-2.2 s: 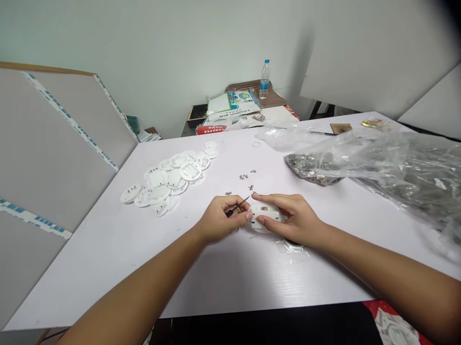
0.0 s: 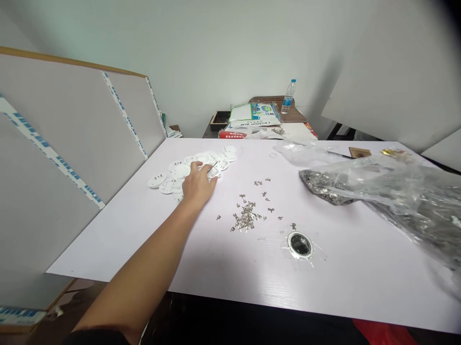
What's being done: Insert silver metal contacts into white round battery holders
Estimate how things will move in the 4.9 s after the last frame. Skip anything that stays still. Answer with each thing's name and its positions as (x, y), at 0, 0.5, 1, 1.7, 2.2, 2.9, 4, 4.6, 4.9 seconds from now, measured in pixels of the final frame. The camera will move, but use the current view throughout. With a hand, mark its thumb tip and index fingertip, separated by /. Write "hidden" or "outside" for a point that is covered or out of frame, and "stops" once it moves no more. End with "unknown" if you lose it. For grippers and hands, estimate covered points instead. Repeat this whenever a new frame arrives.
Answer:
small black screwdriver: (212, 169) (213, 167) (249, 204) (266, 184) (239, 168) (255, 200) (248, 187) (243, 184) (244, 185)
white round battery holder: hidden hidden (259, 190) (289, 184) (282, 187) (270, 199) (272, 198) (274, 196) (271, 199)
left hand: (215, 177)/(211, 168) (213, 176)/(212, 175) (254, 203)/(258, 199) (266, 193)/(267, 190) (256, 171)/(250, 176) (265, 198)/(271, 196) (265, 194)/(263, 194) (260, 192)/(256, 196) (260, 192)/(256, 196)

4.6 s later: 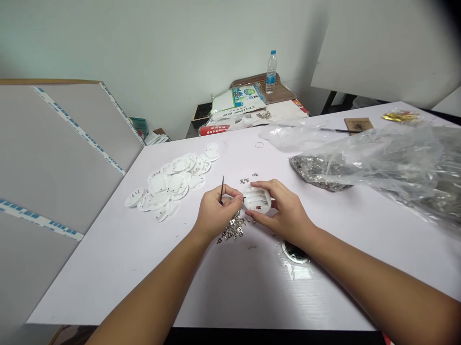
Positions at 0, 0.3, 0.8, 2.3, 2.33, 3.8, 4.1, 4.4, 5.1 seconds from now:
small black screwdriver: (222, 191) (223, 191) (224, 190) (241, 191) (243, 193) (252, 223) stops
white round battery holder: (257, 199) (254, 203) (255, 204) (263, 214) (264, 217) (268, 230) stops
left hand: (241, 196)/(239, 201) (242, 196)/(239, 201) (247, 196)/(240, 201) (235, 198)/(240, 197) (235, 201)/(240, 200) (238, 226)/(251, 226) stops
right hand: (251, 210)/(251, 186) (251, 216)/(246, 192) (250, 218)/(247, 194) (258, 233)/(252, 203) (259, 235)/(253, 205) (263, 243)/(259, 221) stops

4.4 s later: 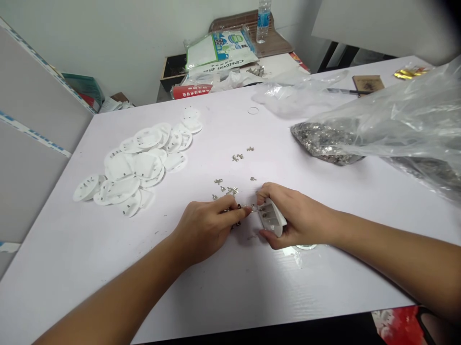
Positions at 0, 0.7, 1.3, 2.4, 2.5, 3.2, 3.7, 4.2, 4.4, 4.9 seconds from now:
small black screwdriver: (250, 210) (249, 211) (253, 215) (243, 210) (234, 211) (214, 204) (215, 201) (212, 202) (225, 195) (233, 197)
white round battery holder: (271, 217) (271, 216) (271, 216) (275, 201) (266, 205) (253, 206) (256, 200) (263, 188) (273, 179) (260, 187)
left hand: (231, 214)/(250, 210) (229, 215)/(250, 211) (233, 219)/(253, 215) (247, 220)/(254, 204) (248, 220)/(254, 208) (242, 228)/(236, 219) (240, 217)/(235, 213) (231, 204)/(234, 192) (229, 205)/(235, 200) (236, 209)/(239, 209)
right hand: (266, 233)/(261, 208) (265, 233)/(261, 207) (265, 231)/(262, 208) (265, 223)/(266, 192) (272, 214)/(260, 194) (259, 214)/(256, 225) (253, 214)/(257, 221) (265, 201)/(264, 204) (271, 195)/(267, 191) (271, 196)/(260, 183)

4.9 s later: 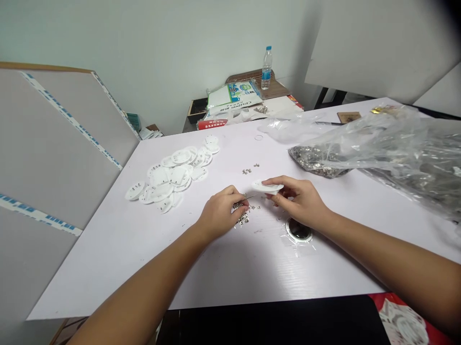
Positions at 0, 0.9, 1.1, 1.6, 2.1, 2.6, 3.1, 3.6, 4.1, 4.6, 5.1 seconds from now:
small black screwdriver: (243, 198) (231, 193) (232, 204) (239, 205) (234, 199) (229, 193) (230, 191) (233, 192) (236, 195) stops
white round battery holder: (264, 189) (262, 194) (260, 199) (257, 206) (257, 201) (260, 196) (258, 199) (258, 201) stops
left hand: (246, 207)/(248, 208) (242, 197)/(241, 199) (245, 202)/(246, 202) (249, 205)/(253, 206) (253, 207)/(251, 206) (244, 199)/(241, 202) (242, 201)/(242, 203) (247, 201)/(244, 205) (251, 202)/(245, 206) stops
right hand: (272, 196)/(263, 186) (267, 198)/(260, 190) (262, 200)/(258, 202) (255, 208)/(256, 212) (257, 208)/(256, 208) (256, 209)/(254, 184) (255, 219)/(255, 186) (253, 220)/(255, 190) (253, 221)/(256, 190) (254, 223)/(257, 190) (255, 226)/(257, 191)

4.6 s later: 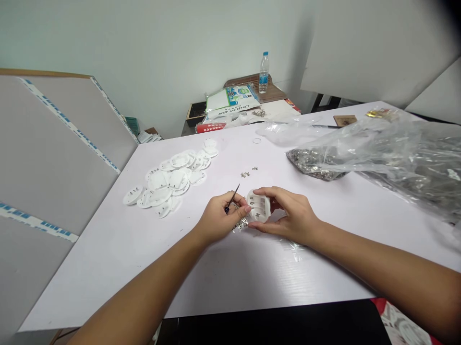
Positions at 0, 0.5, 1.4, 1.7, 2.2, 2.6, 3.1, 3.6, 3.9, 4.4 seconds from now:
small black screwdriver: (232, 198) (232, 200) (229, 202) (228, 201) (230, 202) (228, 203) (235, 206) (238, 205) (238, 205) (243, 206)
white round battery holder: (258, 207) (258, 208) (263, 214) (262, 214) (263, 211) (262, 211) (263, 213) (262, 219) (261, 219) (266, 210)
left hand: (250, 207)/(244, 210) (250, 209)/(244, 211) (249, 218)/(237, 223) (249, 219)/(236, 221) (250, 213)/(239, 219) (247, 214)/(243, 218) (252, 218)/(245, 222) (248, 221)/(242, 222) (250, 222)/(241, 222) (246, 212)/(249, 202)
right hand: (253, 227)/(256, 194) (254, 230)/(255, 195) (258, 244)/(263, 197) (258, 245)/(262, 198) (255, 235)/(262, 194) (255, 237)/(262, 194) (253, 231)/(257, 194) (255, 222)/(251, 203) (257, 221)/(251, 204) (258, 224)/(261, 196)

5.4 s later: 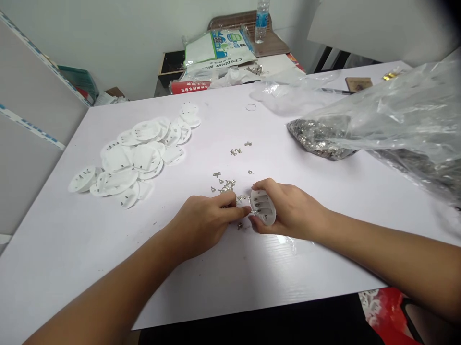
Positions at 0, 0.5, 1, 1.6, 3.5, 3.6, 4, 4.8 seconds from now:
small black screwdriver: (246, 213) hidden hidden (235, 198) hidden (184, 166) (180, 164) (223, 172)
white round battery holder: (263, 206) (262, 208) (263, 208) (269, 186) hidden hidden hidden hidden
left hand: (225, 213)/(249, 211) (224, 222)/(246, 220) (224, 225)/(240, 225) (249, 213)/(252, 196) unknown
right hand: (256, 218)/(255, 194) (255, 216)/(256, 198) (255, 215)/(257, 197) (250, 207)/(258, 181) unknown

